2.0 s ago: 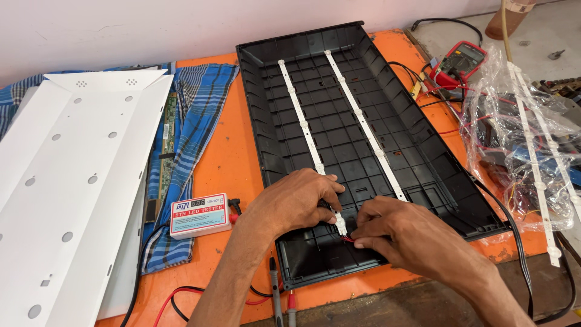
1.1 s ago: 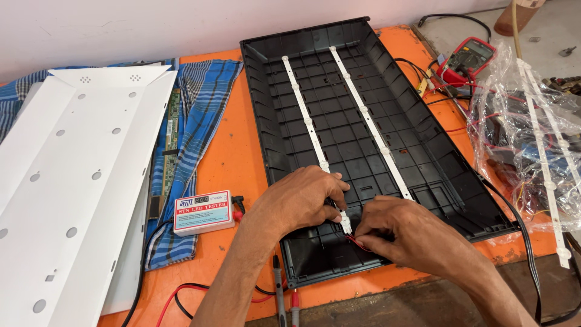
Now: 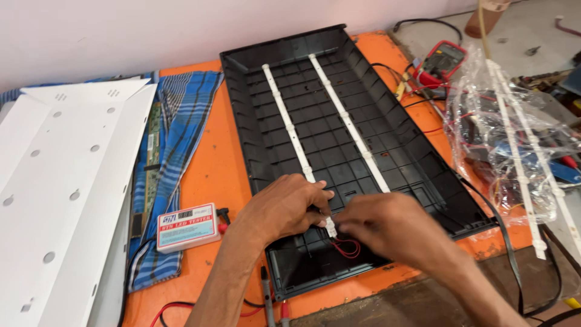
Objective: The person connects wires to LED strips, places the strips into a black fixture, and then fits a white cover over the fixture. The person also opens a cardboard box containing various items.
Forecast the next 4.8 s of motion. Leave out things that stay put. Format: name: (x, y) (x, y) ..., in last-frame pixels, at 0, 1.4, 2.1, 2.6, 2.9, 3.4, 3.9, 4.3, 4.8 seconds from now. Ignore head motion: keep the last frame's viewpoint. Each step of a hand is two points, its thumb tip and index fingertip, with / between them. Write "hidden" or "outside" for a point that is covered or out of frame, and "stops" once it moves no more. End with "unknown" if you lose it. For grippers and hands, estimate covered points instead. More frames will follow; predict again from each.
white perforated reflector cover: (45, 200) (45, 200) (45, 200) (45, 200) (45, 200) (45, 200) (45, 200) (23, 233) outside
left hand: (322, 224)/(325, 216) (323, 207)/(337, 193) (370, 246)/(387, 200) (378, 255)/(391, 203) (375, 256)/(387, 205) (403, 274)/(403, 203) (122, 241)/(94, 227) (99, 259)/(91, 262) (17, 219)/(16, 201)
right hand: (351, 226)/(345, 219) (427, 207)/(424, 189) (432, 241)/(420, 219) (434, 239)/(417, 218) (433, 240)/(419, 219) (429, 240)/(418, 219) (427, 242)/(422, 221) (429, 250)/(422, 231) (425, 250)/(415, 232)

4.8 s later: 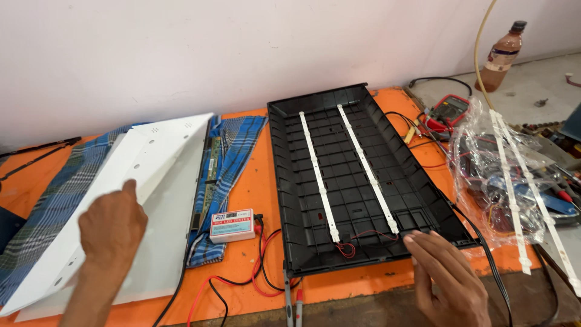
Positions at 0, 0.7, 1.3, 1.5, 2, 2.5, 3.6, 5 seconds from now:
white perforated reflector cover: (113, 202) (131, 203) (162, 207) stops
left hand: (128, 205)/(129, 193) (162, 207)/(165, 202) (255, 211)/(267, 191) (326, 237)/(338, 225) (336, 246)/(334, 223) (336, 250)/(333, 224) (334, 247)/(335, 236) (340, 252)/(340, 235)
right hand: (418, 256)/(406, 237) (377, 267)/(352, 242) (350, 252)/(353, 236) (350, 251)/(348, 239) (364, 249)/(352, 247) (352, 247)/(349, 241) (373, 236)/(360, 230) (355, 248)/(351, 241)

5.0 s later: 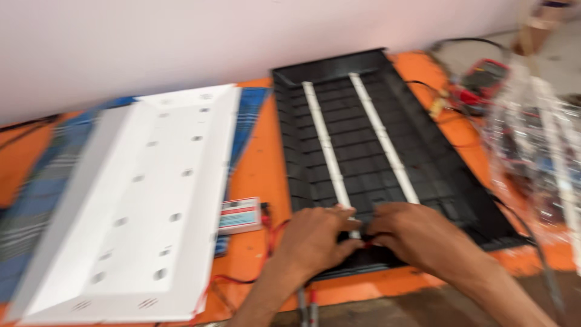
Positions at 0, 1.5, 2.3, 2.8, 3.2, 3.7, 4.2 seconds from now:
white perforated reflector cover: (156, 195) (209, 180) (212, 206) (220, 191) (303, 168) (366, 156) (369, 158)
thin red and black connector wire: (367, 243) (395, 238) (395, 238) (395, 238) hidden hidden hidden
left hand: (358, 247)/(357, 226) (252, 231)/(245, 197) (152, 235)/(119, 211) (172, 222)/(142, 211) (218, 199)/(197, 187) (295, 200)/(274, 179) (313, 219)/(289, 186)
right hand: (376, 242)/(370, 234) (294, 188)/(297, 183) (270, 207)/(268, 177) (277, 182)/(268, 151) (385, 122)/(372, 97) (460, 144)/(457, 128) (464, 152)/(461, 136)

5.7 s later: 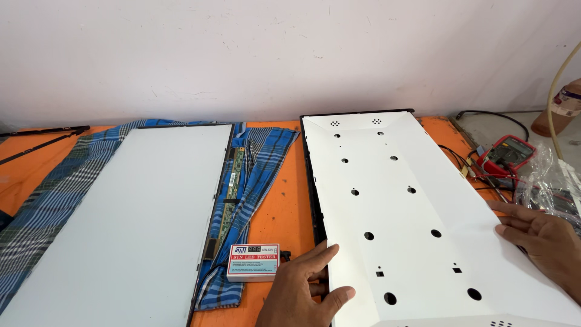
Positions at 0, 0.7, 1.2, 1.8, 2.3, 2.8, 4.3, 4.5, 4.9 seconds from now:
white perforated reflector cover: (397, 223) (394, 222) (392, 219) (391, 218) (393, 218) (392, 218) (401, 213) (404, 211) (406, 208)
left hand: (351, 289)/(332, 251) (333, 277)/(327, 255) (330, 272)/(324, 250) (328, 270)/(321, 250) (328, 269)/(321, 250) (330, 277)/(306, 228) (324, 300)/(318, 237) (331, 312)/(319, 236) (345, 321)/(317, 236)
right hand: (500, 228)/(493, 210) (494, 231)/(494, 212) (489, 230)/(493, 215) (480, 231)/(484, 213) (482, 236)/(494, 212) (486, 238)/(496, 215) (507, 242)/(519, 205) (512, 240)/(520, 210) (514, 237)/(523, 210)

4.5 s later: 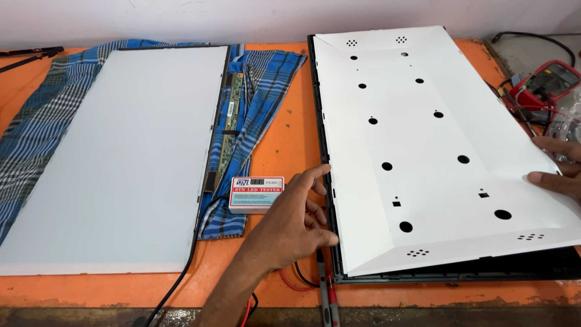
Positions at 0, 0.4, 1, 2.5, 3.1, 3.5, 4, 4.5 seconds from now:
left hand: (338, 243)/(326, 169) (351, 251)/(324, 169) (347, 229)/(327, 177) (338, 228)/(323, 191) (340, 222)/(325, 185) (341, 219)/(327, 188) (340, 213)/(328, 183) (338, 213)/(329, 184)
right hand: (528, 177)/(543, 147) (530, 174)/(545, 147) (525, 181)/(539, 149) (528, 188)/(536, 157) (525, 188)/(540, 156) (527, 188)/(539, 157) (525, 181)/(542, 151) (529, 178)/(546, 149)

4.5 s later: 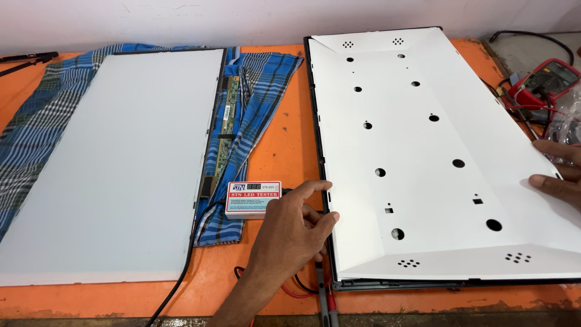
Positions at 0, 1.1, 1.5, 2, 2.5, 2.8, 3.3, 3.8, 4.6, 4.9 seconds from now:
white perforated reflector cover: (414, 151) (415, 147) (408, 155) (403, 156) (402, 160) (407, 166) (412, 166) (413, 154) (428, 148) (423, 149)
left hand: (336, 218)/(327, 188) (337, 217)/(327, 190) (335, 215)/(324, 191) (314, 217)/(304, 196) (322, 218)/(301, 181) (337, 222)/(311, 191) (343, 228)/(318, 191) (337, 218)/(320, 192) (352, 226)/(320, 191) (349, 230)/(321, 192)
right hand: (528, 178)/(544, 148) (532, 177)/(538, 159) (564, 199)/(576, 174) (528, 215)/(534, 200) (511, 217)/(526, 206) (505, 204)/(525, 185) (500, 168)/(518, 159) (498, 162)/(513, 139) (519, 151)/(538, 132) (513, 153)/(533, 126)

